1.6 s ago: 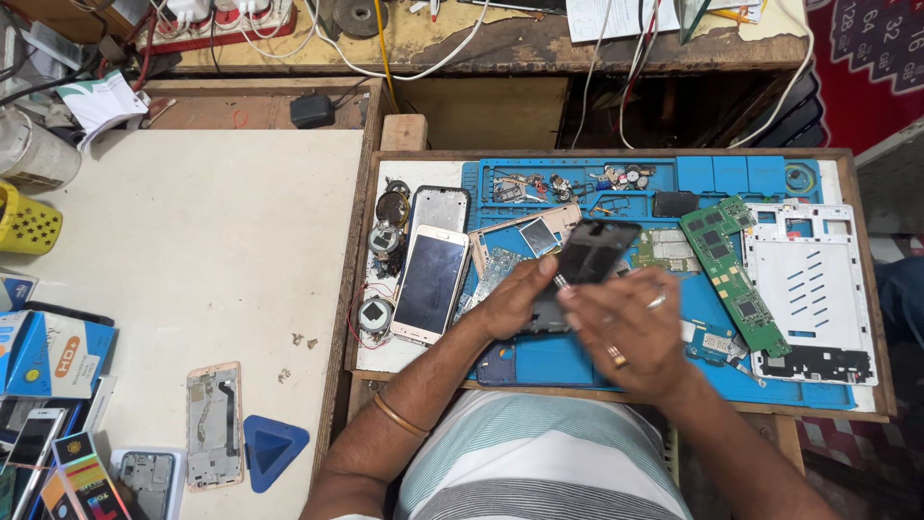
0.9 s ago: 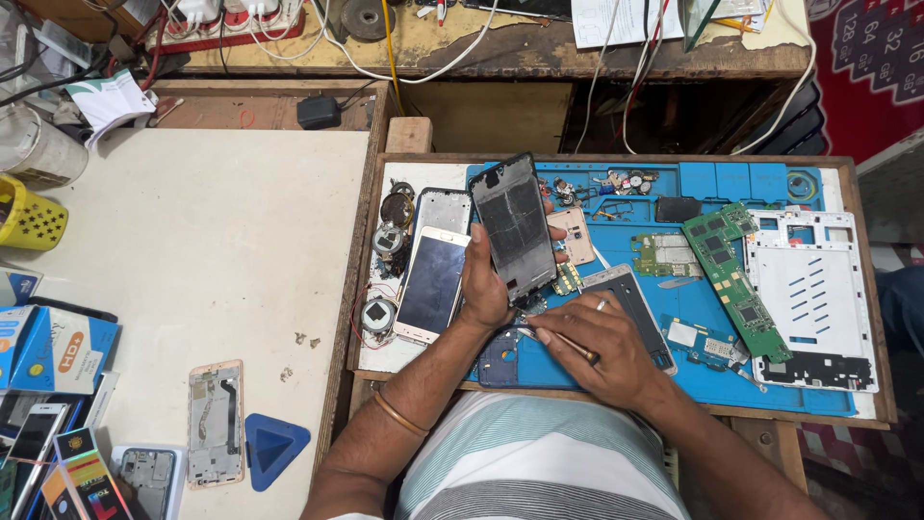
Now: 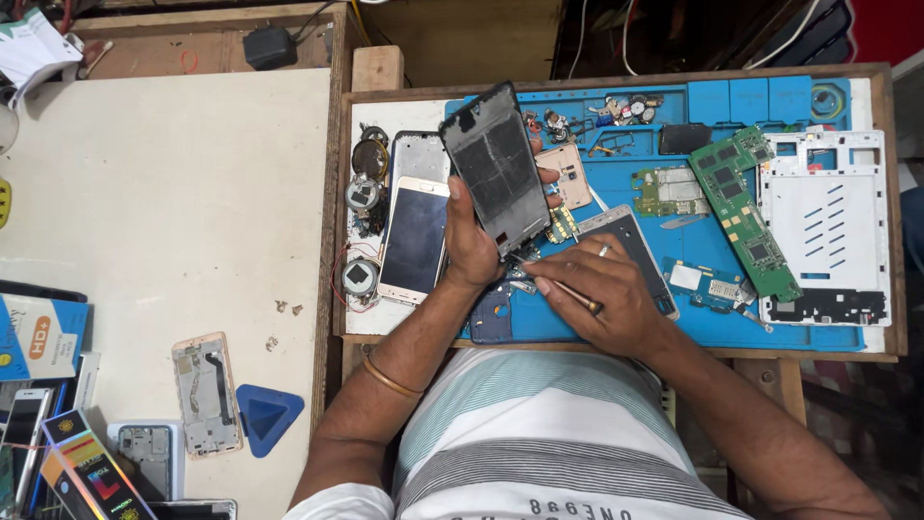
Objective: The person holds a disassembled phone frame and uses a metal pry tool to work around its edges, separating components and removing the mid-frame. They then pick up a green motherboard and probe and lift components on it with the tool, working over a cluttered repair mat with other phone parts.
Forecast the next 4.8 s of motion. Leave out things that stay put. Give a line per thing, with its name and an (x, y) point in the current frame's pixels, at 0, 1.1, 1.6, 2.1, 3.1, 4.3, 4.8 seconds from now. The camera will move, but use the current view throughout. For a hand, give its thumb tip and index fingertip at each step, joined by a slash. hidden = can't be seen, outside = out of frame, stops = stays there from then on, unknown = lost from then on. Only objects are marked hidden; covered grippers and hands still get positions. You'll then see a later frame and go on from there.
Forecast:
gray and black phone mid-frame: (495, 169) (501, 167) (556, 212) (579, 230) (517, 182) (547, 179) (540, 180)
thin copper-colored metal pry tool: (563, 286) (585, 260) (646, 220) (655, 240) (558, 302) (612, 247) (609, 251)
left hand: (448, 182)/(515, 135) (450, 156)/(522, 131) (515, 179)/(581, 188) (553, 209)/(601, 202) (469, 168)/(548, 158) (519, 179)/(533, 149) (494, 169)/(524, 149)
right hand: (545, 287)/(531, 269) (565, 249)/(559, 234) (627, 203)/(626, 181) (630, 216)/(631, 197) (540, 302)/(524, 291) (575, 245)/(566, 249) (576, 247)/(565, 256)

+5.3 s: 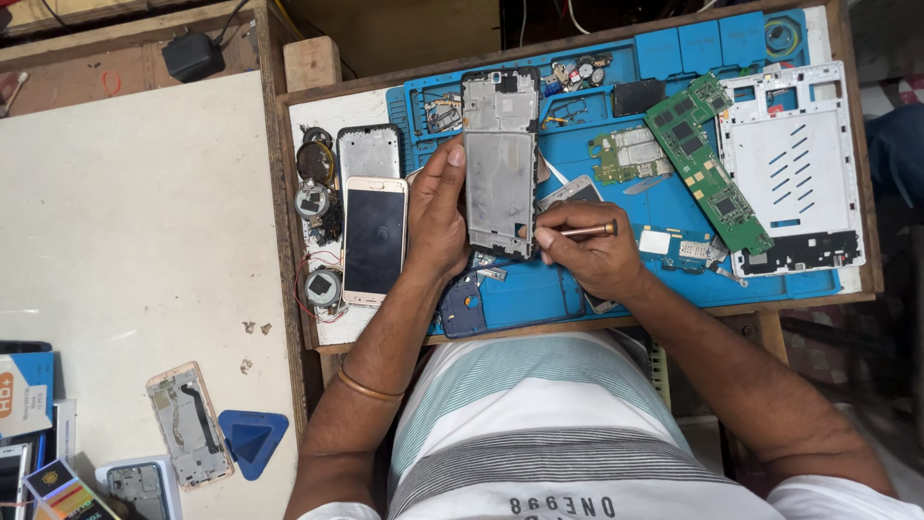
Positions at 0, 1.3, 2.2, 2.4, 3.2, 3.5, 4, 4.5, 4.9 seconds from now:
gray and black phone mid-frame: (500, 163) (542, 181) (556, 198) (556, 197) (556, 199) (546, 189) (521, 196) stops
thin copper-colored metal pry tool: (579, 231) (613, 196) (656, 169) (656, 171) (657, 178) (644, 179) (651, 164) (647, 175) (640, 177)
left hand: (454, 154)/(485, 134) (501, 167)/(520, 145) (521, 174)/(540, 156) (527, 176)/(540, 159) (529, 179)/(537, 158) (516, 170)/(528, 151) (490, 175)/(506, 153) stops
right hand: (543, 237)/(536, 240) (585, 186)/(573, 204) (638, 146)/(619, 157) (638, 149)/(619, 158) (639, 148)/(628, 157) (616, 155)/(609, 159) (631, 161)/(622, 131) (619, 163)/(617, 135) (616, 168)/(614, 142)

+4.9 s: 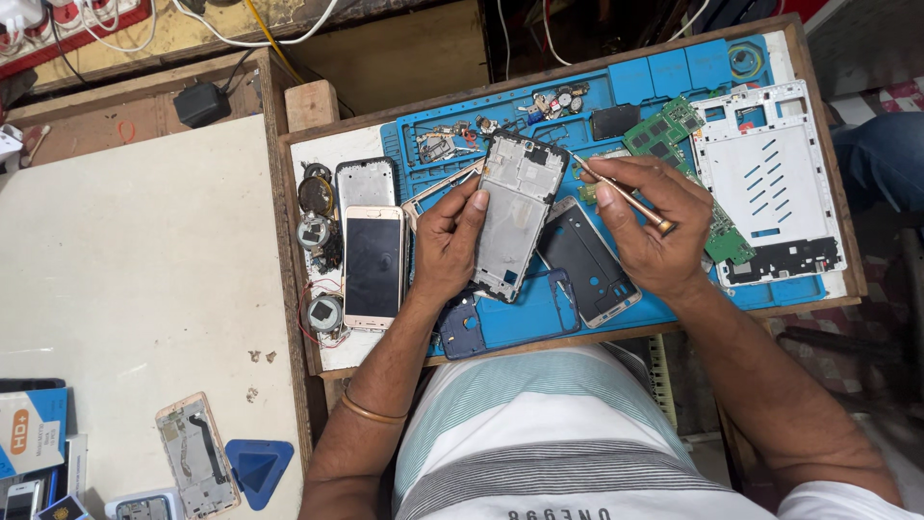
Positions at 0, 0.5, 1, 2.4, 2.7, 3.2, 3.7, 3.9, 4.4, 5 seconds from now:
gray and black phone mid-frame: (515, 217) (504, 208) (510, 210) (471, 178) (462, 173) (463, 175) (452, 189) (443, 190) (436, 193) (430, 190)
thin copper-colored metal pry tool: (625, 195) (606, 209) (610, 201) (560, 258) (557, 263) (556, 262) (556, 263) (555, 262) (561, 248) (557, 271)
left hand: (481, 201)/(493, 177) (469, 195)/(482, 170) (477, 198)/(489, 172) (435, 167)/(450, 146) (425, 165)/(442, 148) (422, 168)/(447, 156) (454, 190)/(473, 150) (449, 202)/(484, 154) (429, 185)/(439, 132) (402, 173)/(426, 136)
right hand: (601, 188)/(598, 164) (582, 198)/(575, 179) (591, 196)/(589, 166) (540, 252)/(531, 232) (538, 257)/(529, 238) (537, 260)/(528, 241) (531, 260)/(524, 240) (533, 258)/(524, 239) (543, 245)/(535, 220) (535, 268)/(525, 249)

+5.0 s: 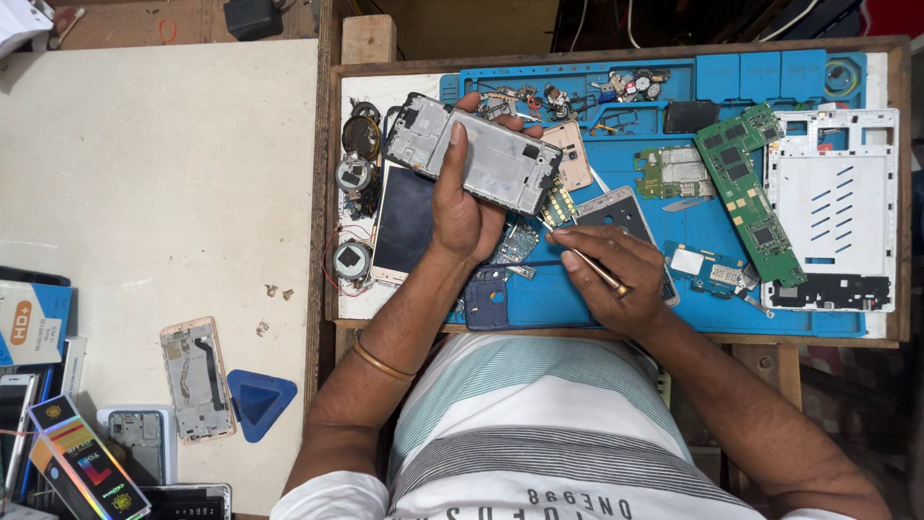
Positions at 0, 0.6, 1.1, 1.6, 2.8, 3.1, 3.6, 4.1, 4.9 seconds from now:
gray and black phone mid-frame: (474, 155) (508, 162) (563, 191) (532, 177) (574, 158) (578, 156) (575, 158) (626, 129) (679, 119)
thin copper-colored metal pry tool: (589, 261) (562, 284) (609, 205) (638, 205) (637, 217) (638, 210) (635, 215) (673, 213) (710, 215)
left hand: (451, 131)/(480, 97) (469, 199)/(545, 125) (568, 265)/(591, 167) (499, 188)/(580, 143) (539, 149)/(548, 154) (544, 154)/(551, 152) (550, 160)/(553, 143) (514, 152)/(524, 132) (330, 110)/(322, 88)
right hand: (566, 255)/(561, 233) (537, 273)/(529, 255) (577, 196)/(572, 172) (604, 205)/(607, 178) (601, 201)/(596, 213) (605, 194)/(598, 201) (595, 203)/(599, 212) (644, 173)/(635, 189) (701, 163)/(680, 175)

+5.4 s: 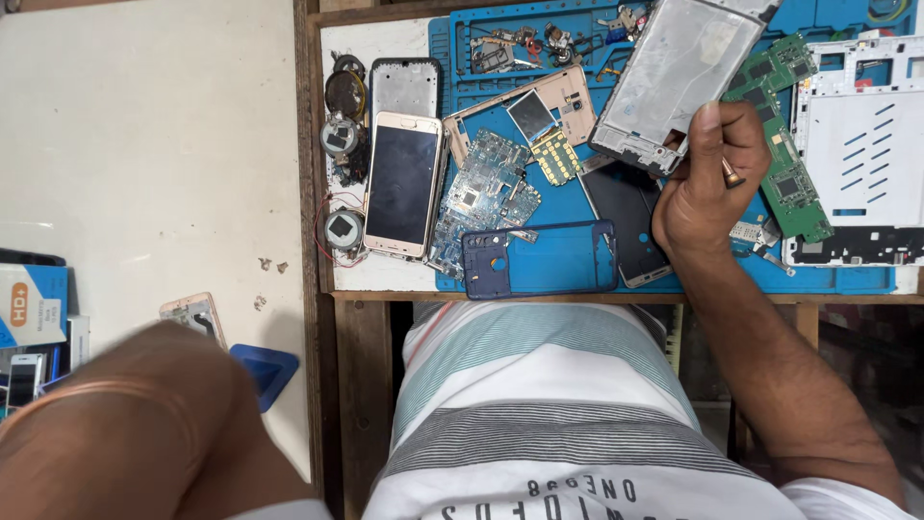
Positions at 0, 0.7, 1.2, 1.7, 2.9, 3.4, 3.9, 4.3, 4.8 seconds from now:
gray and black phone mid-frame: (679, 69) (669, 97) (604, 99) (594, 110) (593, 116) (707, 62) (661, 124) stops
thin copper-colored metal pry tool: (726, 170) (709, 169) (634, 180) (627, 174) (634, 176) (741, 139) (810, 128) (776, 127) (630, 182)
long green L-shaped motherboard: (777, 142) (777, 142) (777, 142) (777, 142) (777, 142) (777, 142) (793, 128) (771, 108) (584, 165)
right hand: (711, 109)/(693, 129) (682, 112)/(668, 129) (595, 157)/(597, 167) (589, 152)/(589, 164) (604, 151)/(602, 163) (690, 125)/(695, 141) (748, 110)/(792, 94) (728, 144)/(770, 101) (587, 211)/(606, 167)

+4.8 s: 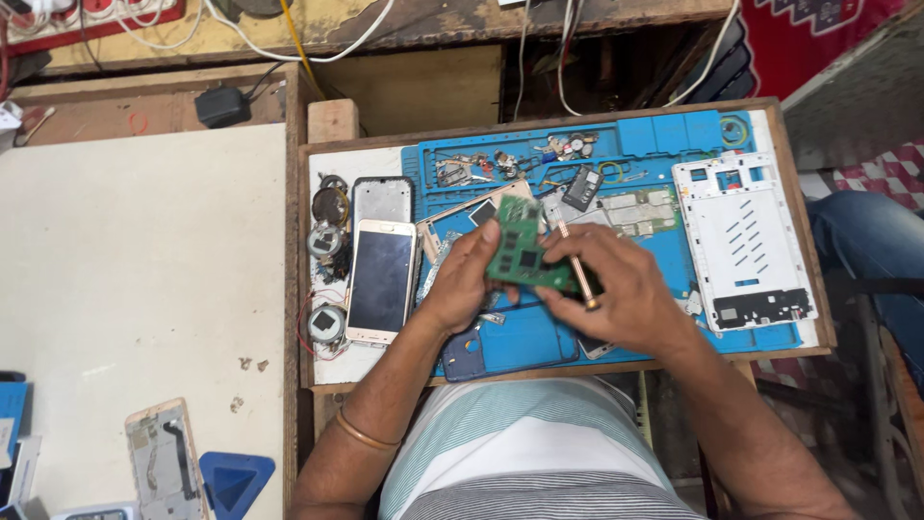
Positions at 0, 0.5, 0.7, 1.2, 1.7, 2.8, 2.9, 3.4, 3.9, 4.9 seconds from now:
thin copper-colored metal pry tool: (577, 267) (597, 291) (581, 319) (588, 302) (580, 286) (575, 287) (577, 288) (564, 283) (566, 280) (581, 269)
long green L-shaped motherboard: (537, 257) (531, 241) (523, 230) (545, 244) (556, 247) (570, 230) (572, 231) (579, 229) (571, 239) (569, 243)
left hand: (489, 224)/(531, 212) (439, 199)/(502, 201) (425, 197)/(485, 195) (440, 198)/(499, 201) (454, 202)/(506, 208) (465, 209)/(493, 220) (468, 209)/(496, 219) (486, 219)/(506, 218) (490, 222)/(507, 216) (497, 226)/(517, 223)
right hand: (545, 294)/(556, 256) (567, 278)/(569, 268) (563, 296)/(555, 280) (568, 289)/(561, 274) (566, 289)/(562, 255) (560, 278)/(555, 266) (561, 278)/(559, 268) (550, 283)/(546, 261) (553, 281)/(547, 255) (571, 265)/(563, 248)

